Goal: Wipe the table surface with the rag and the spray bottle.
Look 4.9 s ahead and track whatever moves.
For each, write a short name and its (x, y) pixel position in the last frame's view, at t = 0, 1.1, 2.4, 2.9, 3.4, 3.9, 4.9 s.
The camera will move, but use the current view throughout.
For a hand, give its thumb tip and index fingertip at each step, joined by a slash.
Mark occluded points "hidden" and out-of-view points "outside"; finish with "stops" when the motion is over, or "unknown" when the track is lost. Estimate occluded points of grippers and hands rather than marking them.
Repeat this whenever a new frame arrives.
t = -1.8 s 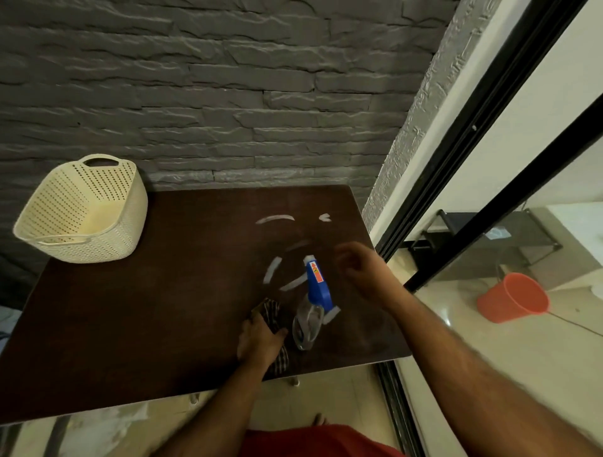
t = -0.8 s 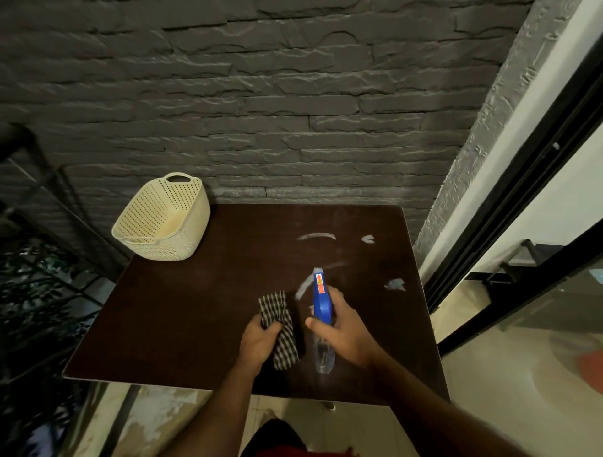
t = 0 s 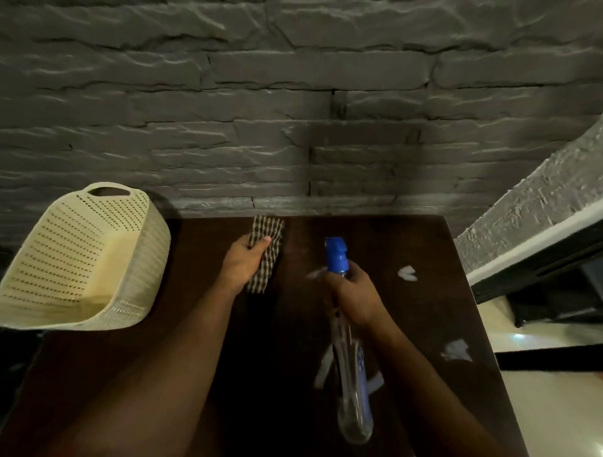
checkered rag: (265, 253) (288, 234) (320, 239) (299, 231) (325, 255) (318, 284) (299, 317)
clear spray bottle with blue nozzle: (348, 349) (359, 305) (362, 345) (367, 353) (361, 361) (368, 369) (384, 404)
left hand: (268, 231)/(267, 238) (290, 229)/(282, 226) (320, 238)/(314, 235) (303, 227)/(296, 224) (326, 259)/(321, 254) (319, 286)/(317, 280) (305, 317)/(298, 309)
right hand: (319, 276)/(322, 266) (336, 255)/(335, 249) (332, 274)/(333, 269) (338, 288)/(337, 279) (332, 301)/(332, 290) (340, 309)/(340, 296) (355, 346)/(353, 338)

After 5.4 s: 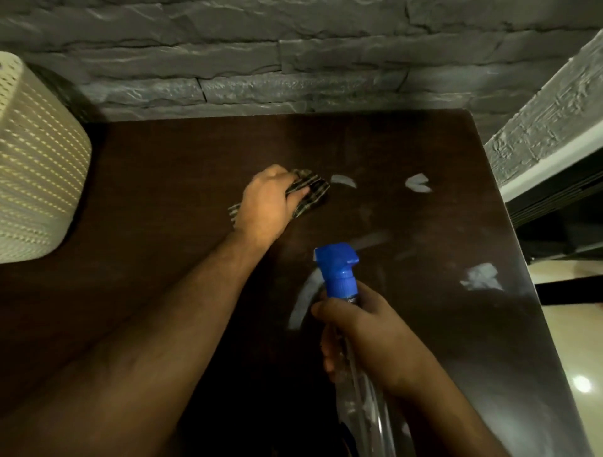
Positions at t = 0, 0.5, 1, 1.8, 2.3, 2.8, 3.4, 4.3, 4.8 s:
checkered rag: (297, 193) (309, 219) (316, 262) (305, 328) (294, 377) (297, 395) (282, 375) (255, 428) outside
clear spray bottle with blue nozzle: (357, 386) (361, 426) outside outside outside outside outside outside outside
left hand: (304, 184)/(296, 178) (312, 215)/(305, 208) (307, 276)/(303, 262) (302, 336)/(301, 316) (294, 389)/(292, 361) (287, 404)/(287, 377) (284, 368)/(280, 350) (265, 435)/(256, 408) outside
right hand: (313, 308)/(313, 296) (313, 339)/(317, 321) (323, 384)/(323, 349) (332, 449)/(330, 410) outside outside outside outside outside

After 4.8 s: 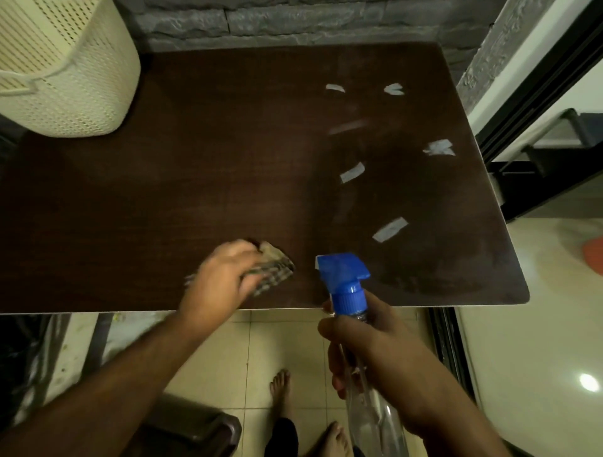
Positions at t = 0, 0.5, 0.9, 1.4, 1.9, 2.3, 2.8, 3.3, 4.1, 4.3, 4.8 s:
checkered rag: (265, 270) (316, 289) (313, 305) (314, 280) (307, 188) (304, 128) (308, 75) (316, 50) (317, 47) (317, 47) (326, 53)
clear spray bottle with blue nozzle: (366, 396) (370, 418) (394, 431) (414, 422) (366, 317) (338, 217) (354, 136) (395, 82) (385, 65) (387, 75) (376, 48)
left hand: (258, 263)/(259, 254) (318, 286)/(321, 271) (307, 311)/(318, 292) (311, 288)/(315, 276) (309, 183)/(305, 180) (305, 118)/(300, 112) (310, 63)/(305, 60) (318, 39)/(309, 44) (319, 36)/(310, 40) (319, 36)/(309, 39) (329, 50)/(325, 50)
right hand: (318, 325)/(321, 309) (322, 329)/(322, 312) (346, 342)/(348, 322) (369, 329)/(370, 307) (329, 243)/(331, 232) (310, 153)/(315, 152) (330, 84)/(331, 86) (367, 39)/(366, 41) (365, 21)/(365, 21) (363, 33)/(361, 40) (355, 30)/(352, 44)

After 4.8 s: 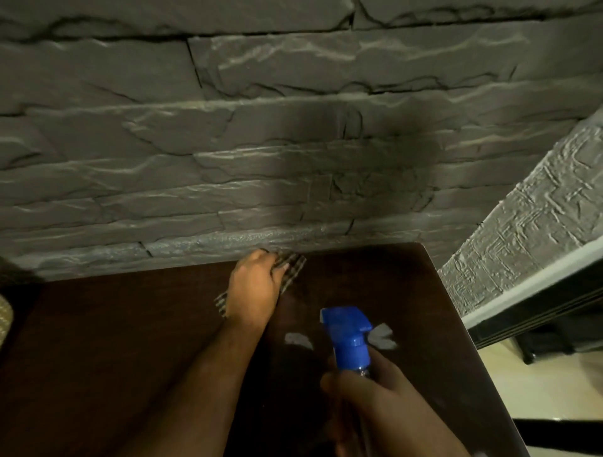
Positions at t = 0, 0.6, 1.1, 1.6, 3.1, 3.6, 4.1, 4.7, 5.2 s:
checkered rag: (283, 272) (287, 291) (327, 265) (272, 266) (302, 275) (318, 304) (302, 348) (261, 348) (262, 378)
clear spray bottle with blue nozzle: (356, 415) (369, 381) (357, 388) (388, 407) outside outside outside outside outside
left hand: (286, 272)/(282, 267) (285, 276)/(283, 269) (327, 254)/(320, 252) (276, 261)/(268, 263) (303, 269)/(292, 265) (317, 310)/(314, 301) (300, 348)/(303, 337) (262, 346)/(255, 336) (271, 370)/(259, 362)
right hand: (315, 404)/(314, 356) (331, 406)/(333, 371) (316, 404)/(324, 369) (355, 440)/(335, 384) (332, 421)/(334, 394) (329, 441)/(327, 413) outside outside outside

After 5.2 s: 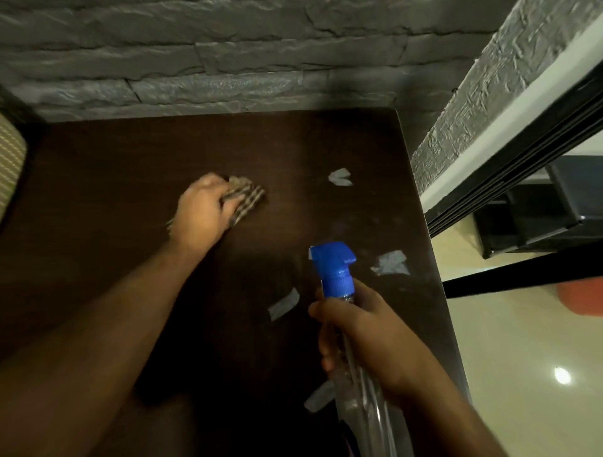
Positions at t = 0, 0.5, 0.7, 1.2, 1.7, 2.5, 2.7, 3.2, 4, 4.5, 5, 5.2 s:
checkered rag: (238, 199) (211, 191) (280, 193) (229, 261) (223, 277) (282, 288) (282, 395) (306, 371) (269, 384) (293, 384) (310, 388) (339, 337)
clear spray bottle with blue nozzle: (355, 382) (353, 438) (330, 454) outside outside outside outside outside outside outside outside outside
left hand: (245, 190)/(237, 189) (205, 186)/(196, 180) (281, 191)/(275, 180) (236, 256)/(234, 248) (221, 278)/(215, 268) (282, 286)/(278, 268) (280, 401)/(282, 381) (304, 366)/(303, 345) (276, 384)/(264, 366) (289, 388)/(279, 372) (308, 382)/(303, 369) (338, 354)/(333, 338)
right hand: (308, 309)/(309, 294) (303, 361)/(307, 337) (287, 370)/(292, 352) (278, 426)/(289, 401) outside/(307, 439) outside outside outside outside outside outside outside

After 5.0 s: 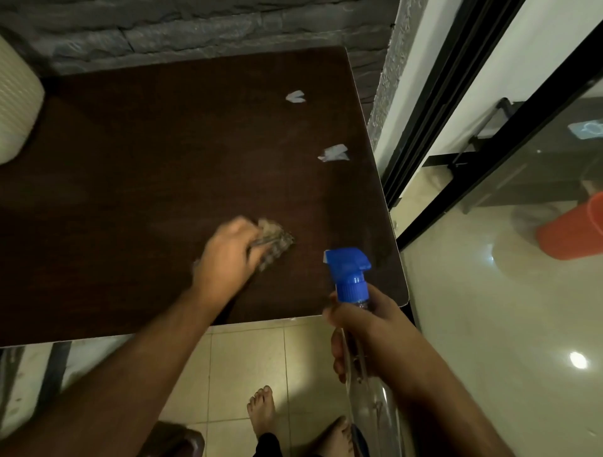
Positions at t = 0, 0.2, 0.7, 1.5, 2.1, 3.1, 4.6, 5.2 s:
checkered rag: (267, 244) (289, 204) (275, 171) (278, 58) (280, 55) (288, 63) (330, 54) (353, 70)
clear spray bottle with blue nozzle: (366, 386) (355, 373) (324, 286) (282, 120) (310, 103) (342, 106) (354, 119) (363, 111)
left hand: (264, 238)/(261, 229) (289, 215)/(285, 207) (275, 170)/(270, 169) (278, 50)/(275, 48) (279, 43)/(274, 44) (287, 57)/(281, 57) (332, 43)/(328, 45) (348, 64)/(351, 57)
right hand: (320, 311)/(324, 298) (309, 298)/(313, 286) (288, 223)/(292, 212) (263, 85)/(270, 83) (288, 58)/(292, 63) (316, 74)/(318, 76) (329, 86)/(331, 83) (342, 78)/(344, 83)

